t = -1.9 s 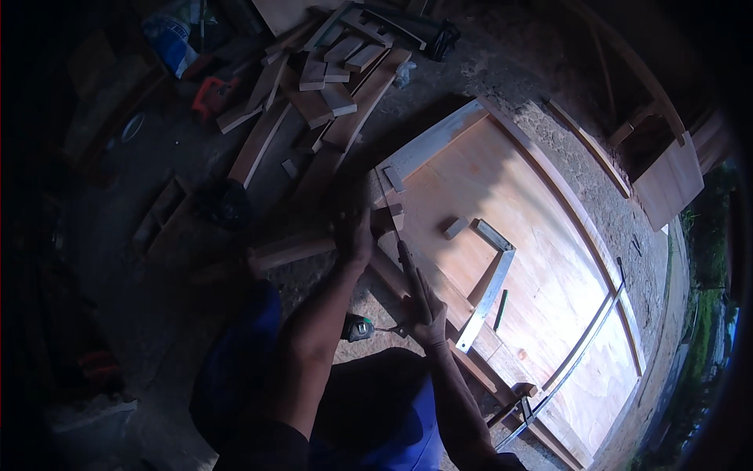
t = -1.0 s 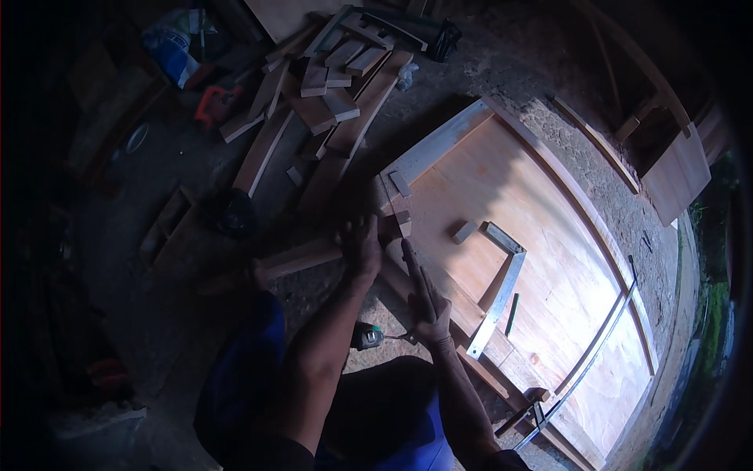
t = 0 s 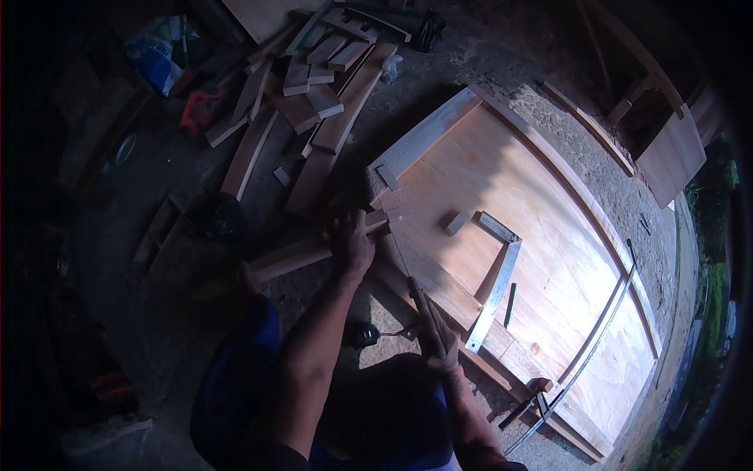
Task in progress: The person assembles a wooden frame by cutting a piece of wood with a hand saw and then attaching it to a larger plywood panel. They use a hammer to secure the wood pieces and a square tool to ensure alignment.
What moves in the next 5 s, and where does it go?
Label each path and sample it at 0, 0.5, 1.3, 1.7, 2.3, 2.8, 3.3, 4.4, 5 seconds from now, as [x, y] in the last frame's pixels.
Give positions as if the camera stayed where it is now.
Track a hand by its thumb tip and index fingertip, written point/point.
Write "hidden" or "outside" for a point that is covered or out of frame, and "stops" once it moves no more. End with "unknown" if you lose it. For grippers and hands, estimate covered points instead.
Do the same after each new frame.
hand saw with wooden handle: [409, 278] [393, 225] [414, 235] stops
wooden plank: [296, 254] [290, 265] [317, 272] [314, 271] [190, 164] [323, 303] [331, 303] [388, 293] [334, 314]
small wooden offcut block: [455, 223] [455, 223] [588, 198] [610, 194] [614, 186] stops
small wooden offcut block: [394, 217] [394, 217] [557, 183] [611, 174] [620, 174] stops
left hand: [369, 236]/[363, 218] [351, 243]/[343, 230] [367, 273]/[358, 260] [350, 278]/[345, 258] [193, 169]/[183, 125] [198, 181]/[248, 159] [330, 315]/[357, 291] [376, 312]/[370, 277] [326, 330]/[323, 290]
right hand: [421, 338]/[427, 310] [415, 310]/[417, 280] [436, 227]/[432, 212] [613, 209]/[619, 184] [451, 351]/[459, 326] [424, 430]/[436, 400] [389, 458]/[414, 408] [459, 421]/[468, 417] [397, 391]/[399, 391]

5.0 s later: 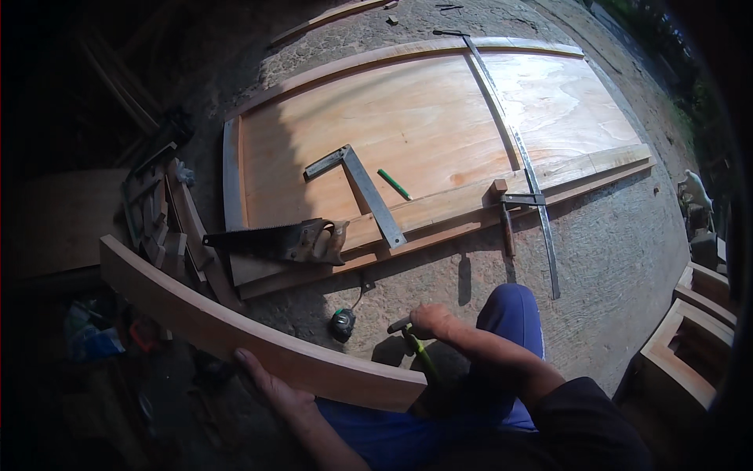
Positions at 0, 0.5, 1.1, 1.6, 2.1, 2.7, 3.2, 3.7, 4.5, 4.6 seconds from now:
wooden plank: [247, 341] [271, 286] [277, 300] [474, 327] [706, 237] [697, 174] [628, 100] [613, 98] [617, 102] [616, 103]
left hand: [235, 354]/[239, 336] [273, 314]/[267, 297] [285, 325]/[276, 313] [463, 359]/[427, 335] [534, 387]/[495, 370] [685, 199]/[671, 193] [651, 151]/[641, 143] [637, 144]/[621, 129] [631, 147]/[618, 135] [631, 148]/[618, 135]
right hand: [417, 325]/[422, 323] [415, 347]/[417, 344] [449, 306]/[459, 308] [559, 435]/[538, 429] unknown

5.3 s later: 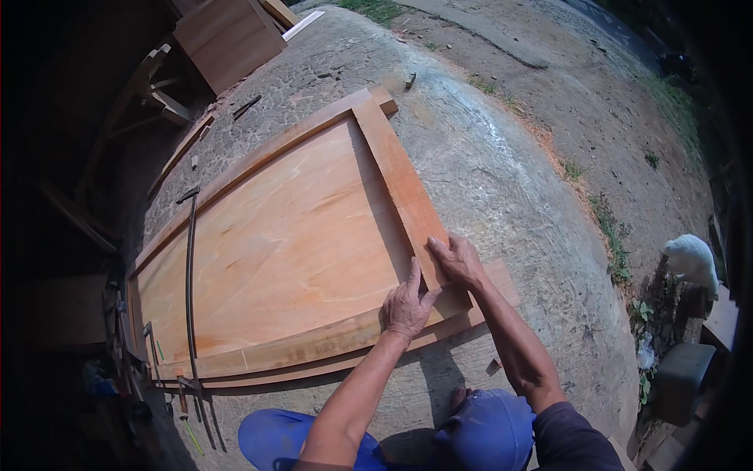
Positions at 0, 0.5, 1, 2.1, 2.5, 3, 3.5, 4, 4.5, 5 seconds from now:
wooden plank: [402, 188] [411, 193] [413, 194] [416, 194] [404, 191] [405, 184] [384, 199] [287, 218] stops
left hand: [440, 292]/[412, 258] [437, 289]/[410, 262] [435, 288]/[411, 269] [437, 289]/[402, 265] [441, 286]/[399, 258] [394, 270]/[366, 256] [255, 300]/[251, 288] [229, 450]/[224, 453] [238, 458]/[234, 464] [239, 459]/[237, 465]
right hand: [431, 240]/[436, 240] [439, 242]/[437, 232] [457, 276]/[456, 253] [457, 276]/[455, 252] [434, 227]/[436, 243] [400, 241]/[412, 260] [397, 245]/[417, 256] [325, 256]/[345, 254] [201, 408]/[195, 409] [205, 434]/[205, 428]

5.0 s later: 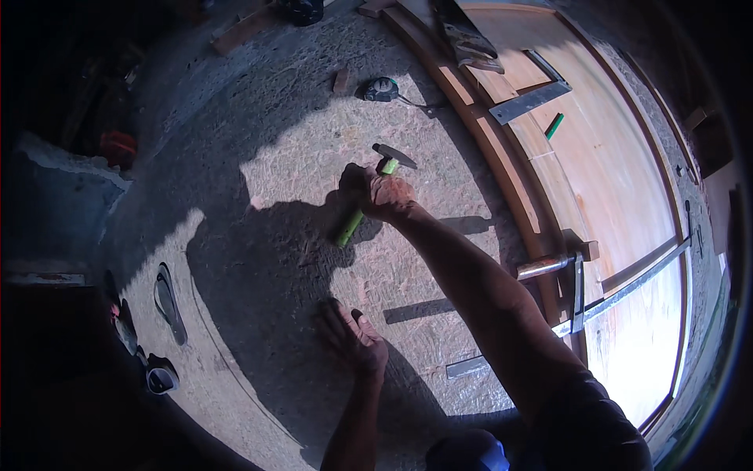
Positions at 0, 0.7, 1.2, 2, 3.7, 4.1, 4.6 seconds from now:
wooden plank: [657, 414] [657, 414] [657, 414] [657, 414] [625, 451] stops
hammer with green handle: [371, 198] [421, 232] [601, 377] outside outside outside [659, 441]
left hand: [366, 316]/[341, 301] [362, 305]/[336, 297] [302, 270]/[283, 255] [618, 467]/[629, 441] [600, 470]/[625, 452] [600, 467]/[624, 449] [597, 469]/[618, 452]
right hand: [369, 190]/[375, 178] [408, 271]/[411, 240] [583, 338]/[589, 325] outside outside outside [646, 443]/[655, 438]

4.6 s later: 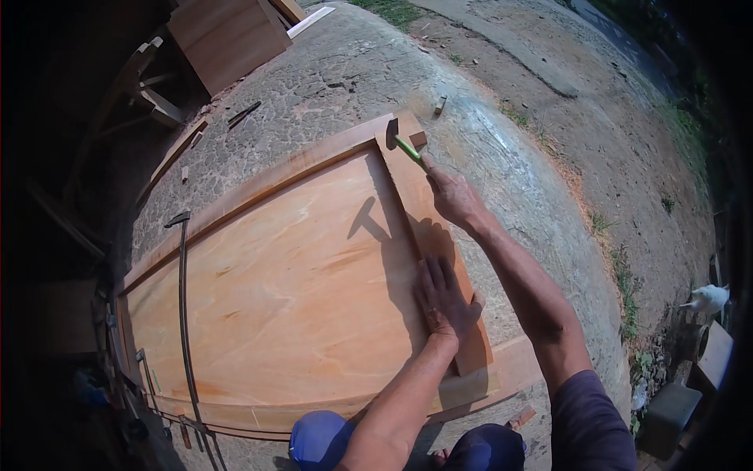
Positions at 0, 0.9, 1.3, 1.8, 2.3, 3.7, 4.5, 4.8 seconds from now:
hammer with green handle: [411, 153] [389, 138] [375, 132] [392, 142] [454, 134] [423, 146] [507, 290] [502, 371]
right hand: [430, 182]/[424, 153] [412, 159]/[395, 134] [409, 159]/[391, 137] [410, 165]/[397, 143] [443, 150]/[440, 139] [432, 159]/[427, 146] [515, 316]/[510, 301] [511, 393]/[513, 372]

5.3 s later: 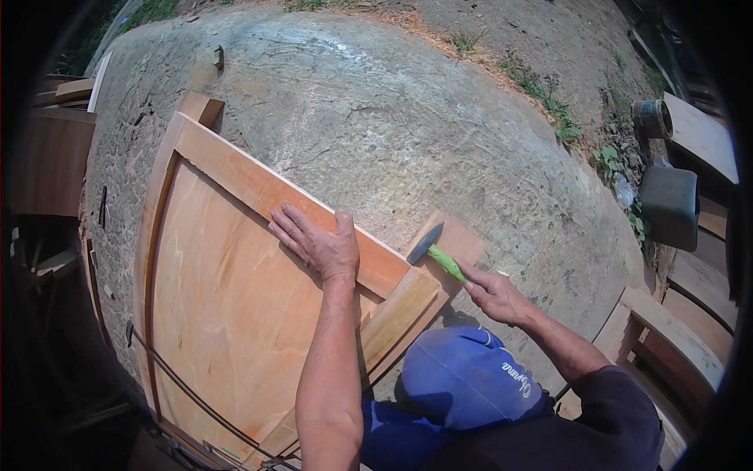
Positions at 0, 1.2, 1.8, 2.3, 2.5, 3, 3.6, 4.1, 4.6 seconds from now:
wooden plank: hidden [295, 212] [280, 209] [293, 207] [289, 212] [288, 209] [278, 224] stops
hammer with green handle: [446, 263] [410, 316] [445, 294] [449, 261] [442, 266] [482, 263] [505, 242] [496, 263] [497, 287]
long metal bar clamp: [202, 404] [202, 404] [202, 404] [202, 404] [202, 404] [202, 404] [202, 404] [229, 407] [214, 403]
right hand: [468, 283]/[457, 258] [447, 312]/[419, 300] [457, 300]/[453, 274] [460, 278]/[450, 248] [453, 283]/[443, 255] [478, 279]/[477, 247] [499, 238]/[511, 211] [484, 272]/[486, 246] [447, 318]/[445, 298]

